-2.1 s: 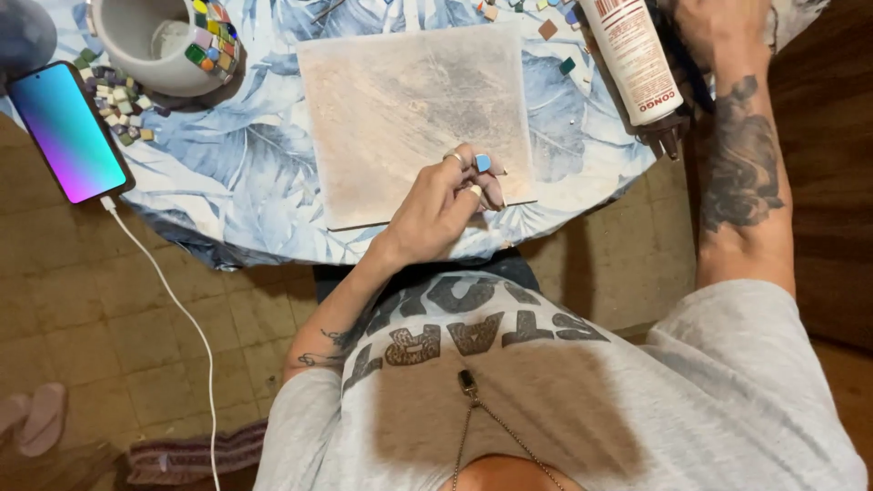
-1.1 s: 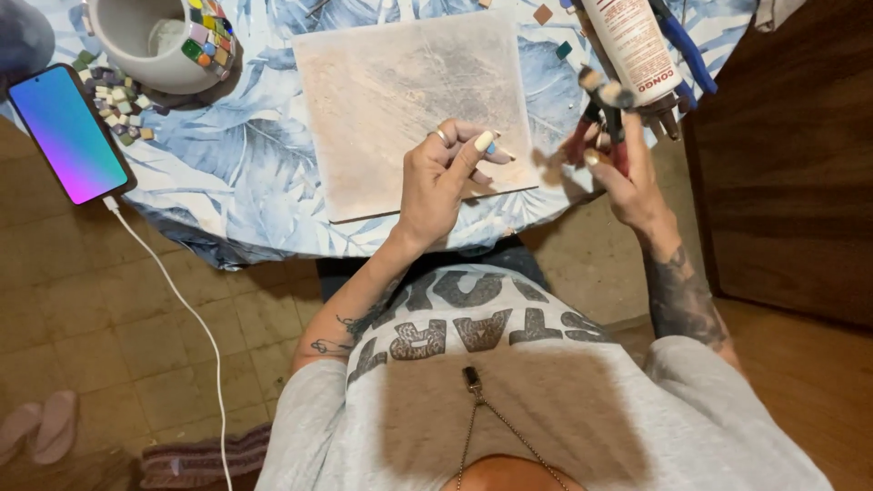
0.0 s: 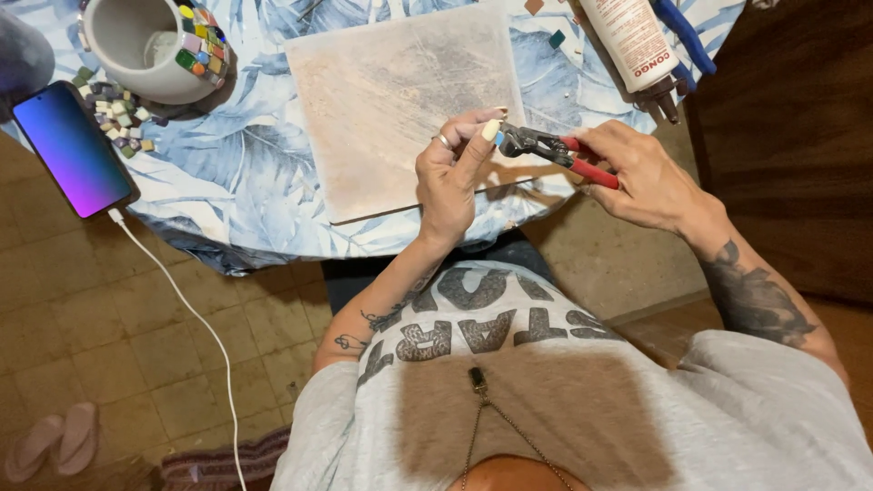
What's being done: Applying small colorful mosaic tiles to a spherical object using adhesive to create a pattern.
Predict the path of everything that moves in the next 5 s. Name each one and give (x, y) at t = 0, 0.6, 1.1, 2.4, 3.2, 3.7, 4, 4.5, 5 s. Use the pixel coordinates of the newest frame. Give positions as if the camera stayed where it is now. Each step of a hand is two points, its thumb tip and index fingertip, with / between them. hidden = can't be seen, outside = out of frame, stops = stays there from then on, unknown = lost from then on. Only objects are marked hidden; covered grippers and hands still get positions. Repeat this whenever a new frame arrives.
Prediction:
small blue mosaic tile: (498, 139) (505, 143) (515, 147) outside hidden hidden hidden hidden hidden
red-handled tile nippers: (552, 150) (560, 157) (571, 161) outside outside outside outside outside outside
left hand: (489, 127)/(495, 139) (492, 137)/(492, 148) (505, 141)/(505, 157) outside outside outside outside outside outside
right hand: (586, 185)/(575, 141) (597, 188)/(582, 150) (604, 194)/(589, 155) outside outside outside outside outside outside

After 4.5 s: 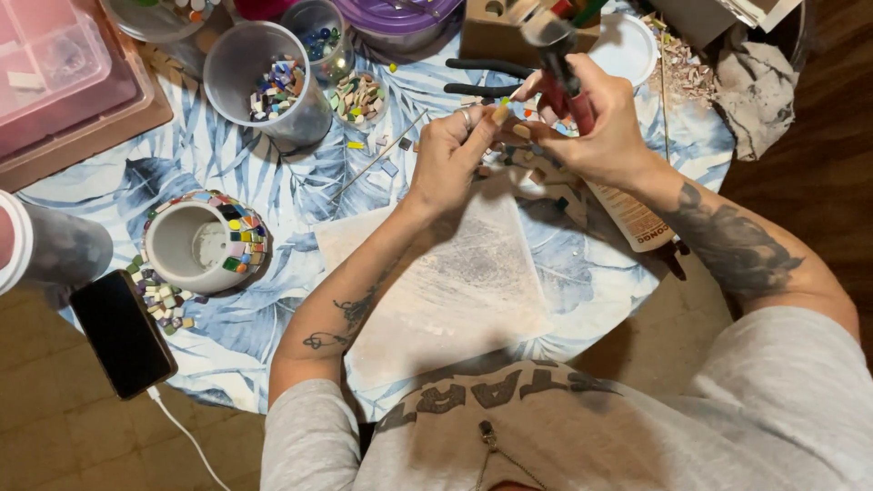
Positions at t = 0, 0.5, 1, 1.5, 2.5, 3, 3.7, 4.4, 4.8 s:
red-handled tile nippers: (563, 75) (523, 100) (547, 86) (528, 119) (540, 117) (537, 114) stops
left hand: (500, 116)/(514, 135) (507, 140)/(509, 156) (469, 97)/(473, 134) (450, 93)/(440, 136) (464, 104)/(457, 132) (464, 100)/(457, 129) (460, 99)/(454, 121) (462, 102)/(448, 132) (459, 99)/(448, 128)
right hand: (515, 126)/(529, 84) (516, 135)/(514, 108) (562, 123)/(558, 114) (563, 146)/(554, 124) (576, 142)/(565, 128) (573, 139)/(563, 119) (564, 128)/(552, 105) (564, 136)/(555, 116) (565, 131)/(563, 126)

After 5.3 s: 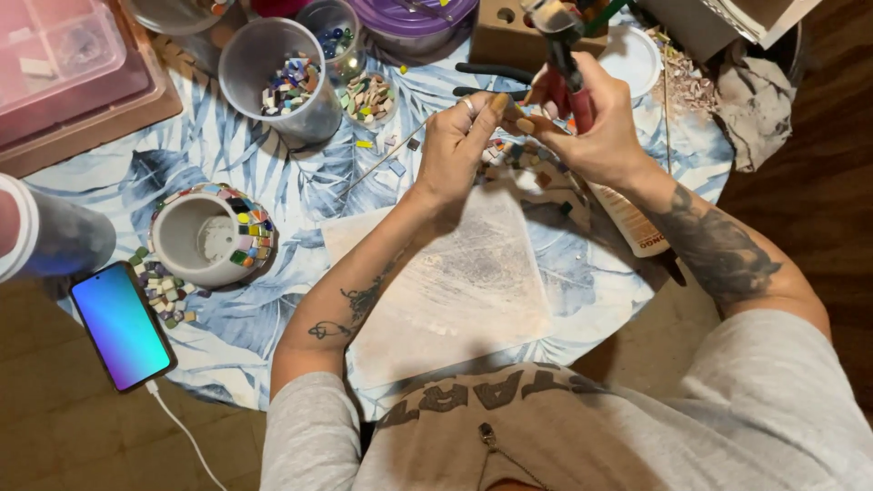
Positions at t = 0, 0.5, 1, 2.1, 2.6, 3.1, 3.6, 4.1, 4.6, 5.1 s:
red-handled tile nippers: (566, 65) (541, 77) (544, 77) (554, 100) (551, 104) (553, 107) (549, 106) stops
left hand: (503, 100)/(519, 121) (517, 123)/(534, 138) (500, 128)/(519, 127) (475, 92)/(479, 116) (478, 95)/(471, 120) (479, 93)/(478, 112) (480, 98)/(471, 126) (475, 96)/(468, 120) (475, 96)/(467, 120) (474, 97)/(472, 113)
right hand: (521, 119)/(536, 82) (521, 122)/(525, 98) (523, 115)/(538, 81) (593, 129)/(581, 105) (588, 127)/(575, 105) (590, 129)/(576, 107) (586, 128)/(576, 112) (579, 123)/(575, 113) (574, 133)/(567, 105) (574, 137)/(570, 108)

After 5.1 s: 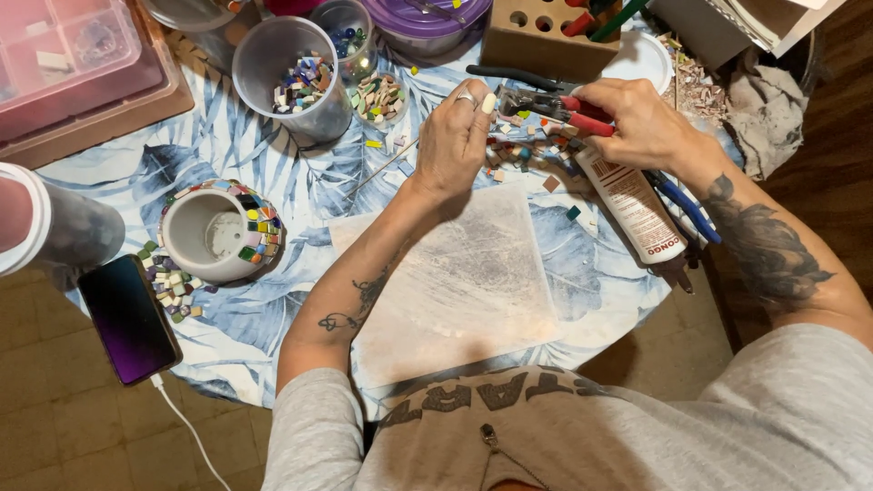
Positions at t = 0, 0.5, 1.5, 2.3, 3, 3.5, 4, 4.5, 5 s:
small blue mosaic tile: hidden hidden (511, 330) (485, 367) (468, 370) (464, 367) hidden hidden hidden
red-handled tile nippers: (555, 108) (582, 80) (668, 271) stops
left hand: (486, 100)/(483, 116) (486, 93)/(479, 118) (502, 335)/(493, 338) (479, 378)/(481, 363) (463, 378)/(462, 368) (460, 379)/(457, 369) (475, 401)/(458, 359) stops
right hand: (584, 142)/(580, 113) (598, 105)/(607, 88) (523, 325)/(527, 333) (489, 362)/(498, 383) (472, 363)/(479, 382) (467, 358)/(479, 373) (501, 330)/(511, 331) (454, 302)/(468, 309) (366, 259)/(386, 260)

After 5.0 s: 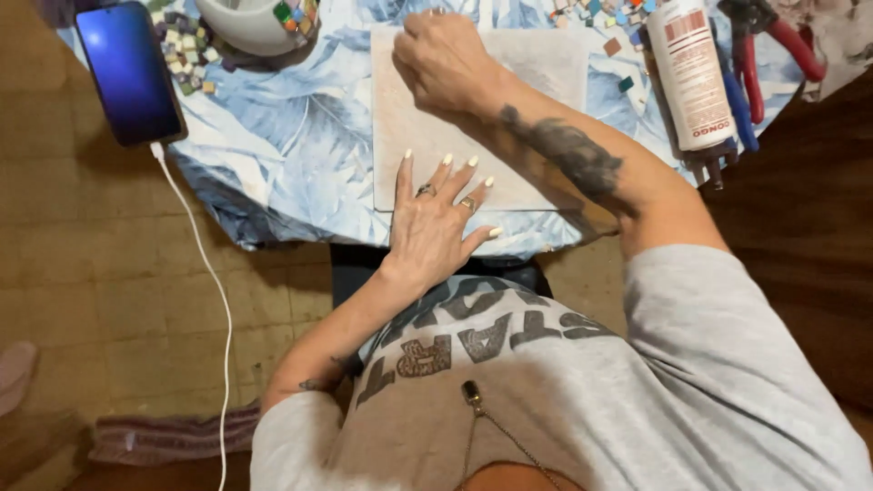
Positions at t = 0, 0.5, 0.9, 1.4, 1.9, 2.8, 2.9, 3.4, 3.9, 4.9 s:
left hand: (492, 227)/(487, 181) (495, 229)/(489, 183) (495, 230)/(490, 184) (513, 200)/(519, 176) (511, 202)/(517, 178) (502, 234)/(497, 193) (514, 221)/(506, 186) (506, 190)/(507, 172) (505, 196)/(511, 179) (493, 231)/(491, 190)
right hand: (410, 59)/(430, 66) (484, 128)/(493, 129) (541, 176)/(550, 176) (533, 175)/(533, 196) (528, 172)/(528, 192) (567, 197)/(576, 195) (563, 194)/(571, 197) (520, 170)/(513, 201) (525, 177)/(517, 209) (507, 144)/(515, 148)

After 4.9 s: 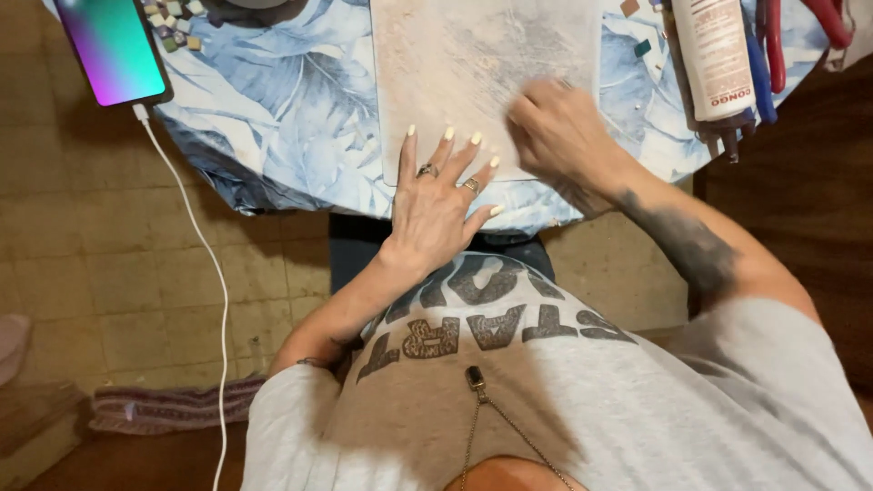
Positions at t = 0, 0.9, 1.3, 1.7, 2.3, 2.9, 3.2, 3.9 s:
small blue mosaic tile: hidden hidden hidden (533, 155) (532, 167) (527, 172) (527, 173) hidden
left hand: (496, 206)/(495, 163) (493, 216)/(493, 165) (510, 210)/(500, 167) (526, 181)/(531, 153) (528, 179)/(532, 160) (524, 183)/(532, 164) (523, 183)/(532, 164) (501, 210)/(503, 162)
right hand: (513, 114)/(521, 119) (432, 32)/(440, 29) (576, 178)/(583, 183) (542, 152)/(529, 181) (540, 161)/(532, 194) (535, 163)/(530, 196) (533, 169)/(529, 196) (548, 149)/(560, 156)

